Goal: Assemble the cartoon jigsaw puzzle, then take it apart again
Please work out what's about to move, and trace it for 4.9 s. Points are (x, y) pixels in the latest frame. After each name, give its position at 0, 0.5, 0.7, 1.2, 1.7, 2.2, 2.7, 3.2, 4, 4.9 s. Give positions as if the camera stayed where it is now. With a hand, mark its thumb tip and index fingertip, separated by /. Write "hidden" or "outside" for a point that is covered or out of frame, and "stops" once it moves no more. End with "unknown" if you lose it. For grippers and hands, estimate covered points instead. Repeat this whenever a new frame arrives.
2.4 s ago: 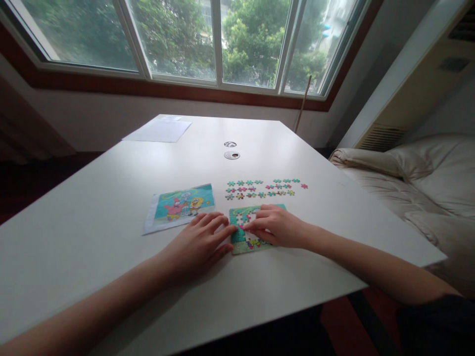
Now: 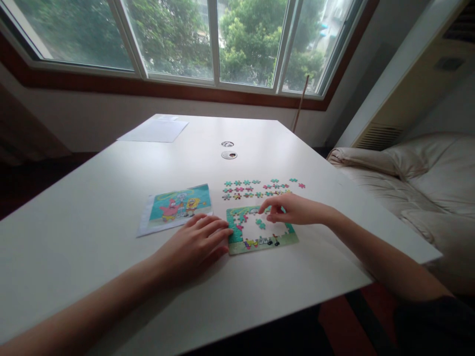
teal jigsaw piece: (260, 223) (261, 222) (262, 222) (238, 213) (238, 217) stops
left hand: (226, 245)/(234, 237) (225, 245)/(234, 237) (225, 246)/(234, 236) (224, 246)/(233, 236) (225, 246)/(234, 236) (225, 245)/(232, 235) (229, 262)/(243, 240) (227, 254)/(240, 233) (227, 253)/(237, 242) (227, 256)/(236, 250)
right hand: (269, 218)/(261, 217) (265, 229)/(256, 221) (267, 230)/(263, 221) (237, 219)/(241, 214) (235, 219)/(238, 214) (266, 206)/(263, 202) (296, 242)/(277, 206) stops

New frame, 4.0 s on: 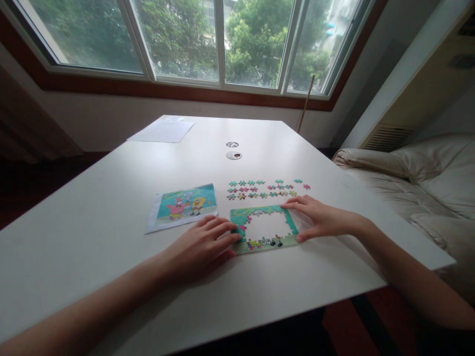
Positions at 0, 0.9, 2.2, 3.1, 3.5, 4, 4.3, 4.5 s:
pink jigsaw piece: (307, 187) (307, 187) (306, 187) (288, 196) (248, 236) stops
left hand: (232, 252)/(242, 241) (232, 254)/(240, 249) (232, 253)/(242, 249) stops
right hand: (300, 243)/(281, 208) (300, 243)/(281, 207) (312, 185)/(302, 185) (288, 197)/(290, 195) (249, 237)/(249, 233) (249, 237)/(249, 237) (250, 239)/(248, 240) (249, 239)/(248, 241)

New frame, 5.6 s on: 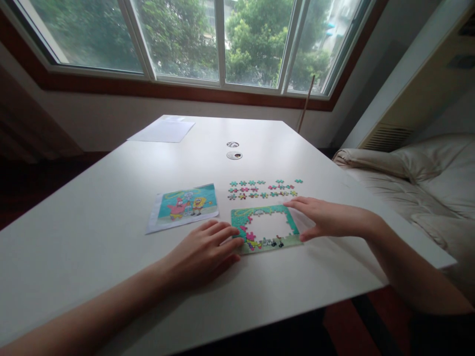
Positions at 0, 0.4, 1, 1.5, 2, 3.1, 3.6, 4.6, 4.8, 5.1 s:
pink patterned jigsaw piece: (272, 187) (272, 187) (272, 187) (272, 187) (272, 187) (272, 186) (251, 221) (249, 229) stops
left hand: (236, 256)/(244, 247) (239, 261)/(251, 238) stops
right hand: (301, 240)/(283, 207) (299, 246)/(287, 218) (298, 246)/(286, 218) (298, 245)/(287, 219) (296, 234)/(285, 216) (274, 189)/(276, 186) (254, 219)/(251, 217) (249, 231)/(251, 226) (250, 229)/(251, 225) (275, 215)/(269, 208)

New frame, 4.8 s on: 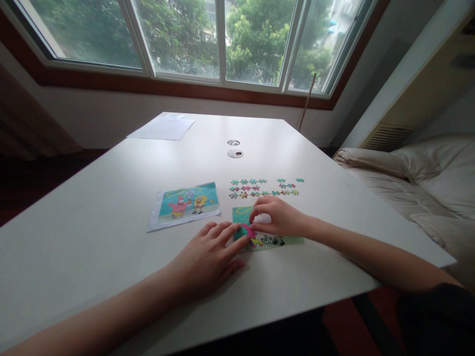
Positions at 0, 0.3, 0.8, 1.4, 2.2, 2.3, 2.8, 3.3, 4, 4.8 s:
pink and blue jigsaw piece: (255, 188) (255, 188) (255, 188) (255, 188) (255, 188) (255, 188) (255, 188) (256, 187) (260, 212) (257, 223)
left hand: (240, 259)/(251, 239) (241, 259)/(251, 239) (241, 260)/(252, 240) (243, 253)/(249, 232) (248, 273)/(256, 251) (249, 279)/(258, 256) (251, 281)/(259, 256) (252, 281)/(259, 255) (250, 278)/(259, 254) (250, 274)/(258, 247)
right hand: (252, 228)/(253, 224) (277, 213)/(271, 207) (296, 232)/(283, 208) (296, 232)/(283, 209) (295, 232)/(283, 208) (296, 232)/(283, 208) (275, 195)/(271, 197) (260, 189)/(259, 188) (263, 215)/(265, 211) (259, 225)/(260, 225)

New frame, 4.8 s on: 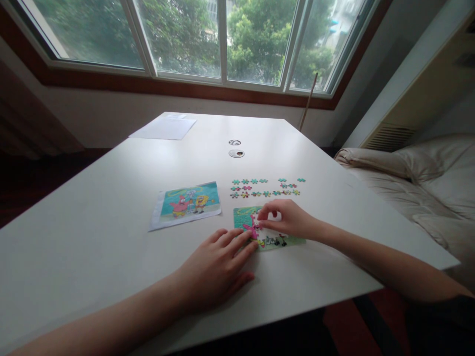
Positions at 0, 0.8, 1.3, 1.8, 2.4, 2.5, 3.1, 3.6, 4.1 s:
dark pink jigsaw piece: (247, 188) (247, 188) (247, 188) (247, 187) (246, 187) (246, 187) (268, 229) (260, 233) (260, 235)
left hand: (251, 274)/(259, 247) (251, 272)/(259, 247) (250, 273)/(259, 250) (251, 277)/(257, 259) stops
right hand: (259, 225)/(261, 225) (261, 229)/(257, 230) (258, 192)/(256, 193) (250, 189)/(249, 188) (251, 190)/(250, 188) (251, 190)/(250, 188) (268, 227)/(264, 225) (260, 233)/(258, 233) (269, 242)/(264, 243)

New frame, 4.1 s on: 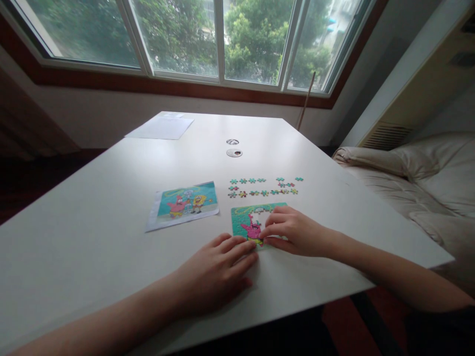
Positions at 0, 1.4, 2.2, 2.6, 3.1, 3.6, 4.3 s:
multicolored jigsaw piece: (290, 185) (290, 185) (290, 185) (290, 185) (291, 183) (287, 185) (270, 223)
left hand: (248, 277)/(258, 260) (259, 261)/(261, 241) (257, 257)/(262, 244) stops
right hand: (267, 241)/(262, 242) (297, 236)/(280, 208) (292, 208)/(283, 202) (299, 181)/(295, 179) (294, 185)/(292, 184) (287, 189)/(285, 186) (277, 219)/(272, 216)

